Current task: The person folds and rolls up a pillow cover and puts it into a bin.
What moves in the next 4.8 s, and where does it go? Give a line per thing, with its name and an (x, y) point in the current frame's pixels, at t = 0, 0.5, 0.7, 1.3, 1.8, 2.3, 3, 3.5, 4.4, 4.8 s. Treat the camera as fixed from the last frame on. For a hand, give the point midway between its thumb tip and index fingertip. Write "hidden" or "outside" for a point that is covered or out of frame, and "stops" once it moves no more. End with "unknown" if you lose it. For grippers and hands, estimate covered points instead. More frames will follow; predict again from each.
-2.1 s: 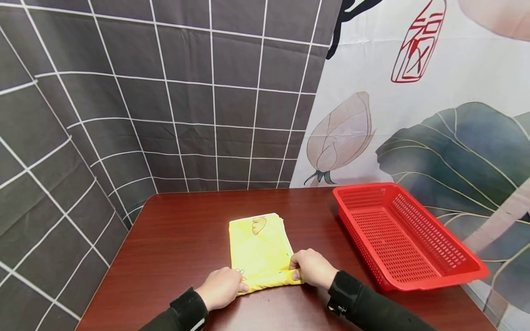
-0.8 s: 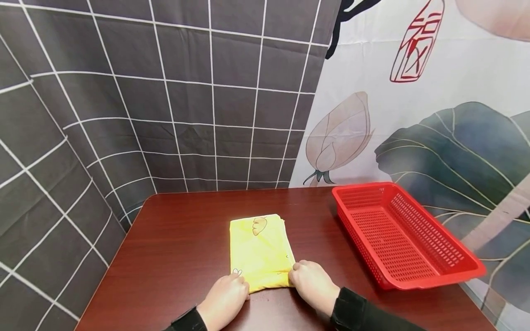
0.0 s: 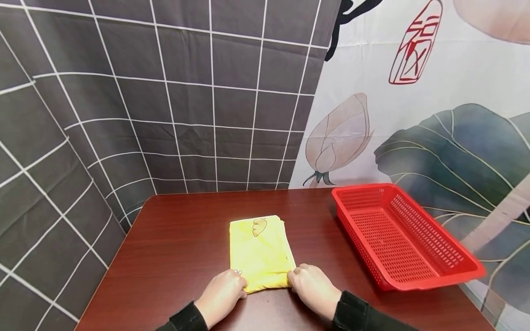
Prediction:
left hand: (244, 299) (249, 296) (246, 289) (245, 290) (244, 293) (243, 289) (244, 291) (245, 295) (243, 290) (242, 288)
right hand: (298, 287) (298, 278) (297, 280) (296, 282) (297, 277) (296, 276) (296, 276) (294, 277) (297, 287) (297, 287)

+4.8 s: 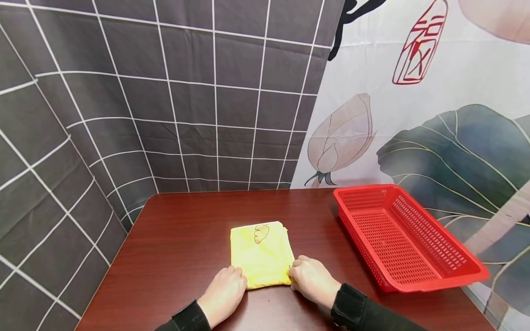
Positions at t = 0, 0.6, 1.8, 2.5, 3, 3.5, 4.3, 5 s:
yellow pillow cover: (263, 257) (259, 258) (264, 263) (264, 262) (264, 262) (264, 261) (259, 267) (259, 267)

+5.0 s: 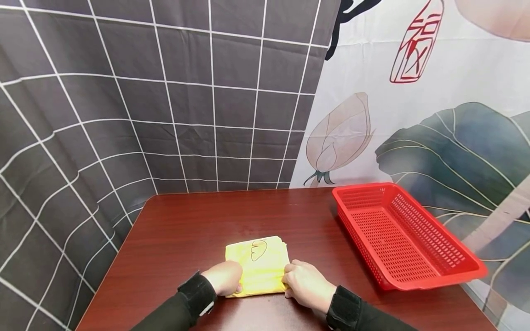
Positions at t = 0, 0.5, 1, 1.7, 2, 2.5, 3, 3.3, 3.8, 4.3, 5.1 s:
right hand: (293, 295) (291, 293) (292, 291) (291, 286) (290, 281) stops

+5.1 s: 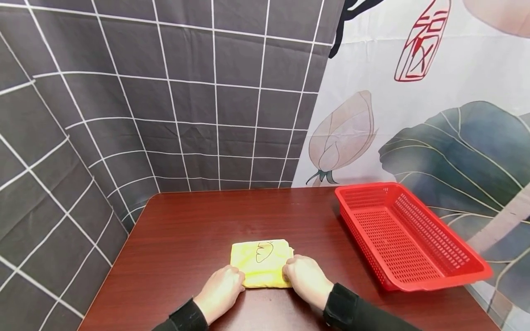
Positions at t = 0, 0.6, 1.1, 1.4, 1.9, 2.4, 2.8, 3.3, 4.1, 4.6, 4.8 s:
left hand: (243, 289) (242, 284) (240, 276) (240, 274) (240, 273) (241, 273) (241, 275) (244, 287) (242, 279) (243, 278) (243, 283)

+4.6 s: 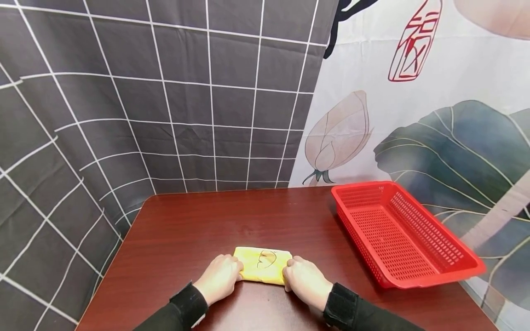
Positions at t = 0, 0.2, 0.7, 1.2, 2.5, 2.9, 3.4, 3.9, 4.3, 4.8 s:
left hand: (241, 280) (240, 285) (238, 287) (238, 285) (237, 280) (240, 285) (240, 293) (241, 288) (242, 278) (241, 270)

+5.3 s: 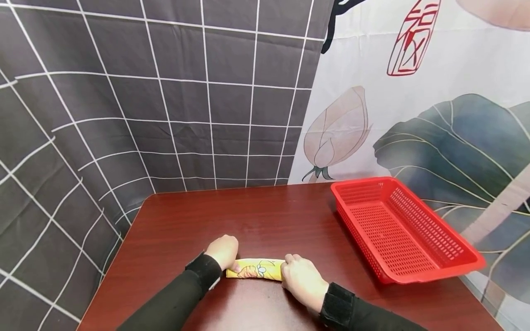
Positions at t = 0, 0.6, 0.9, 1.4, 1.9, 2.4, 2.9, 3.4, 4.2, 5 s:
yellow pillow cover: (260, 269) (260, 269) (263, 270) (264, 268) (262, 272) (262, 271) (261, 273) (261, 275) (265, 280) (266, 281)
left hand: (240, 266) (239, 265) (242, 268) (248, 276) (246, 279) (246, 278) (246, 276) (246, 280) (251, 284) (250, 286)
right hand: (290, 279) (292, 274) (290, 273) (290, 271) (290, 269) (283, 272) (276, 275) (274, 277) (276, 285) (273, 285)

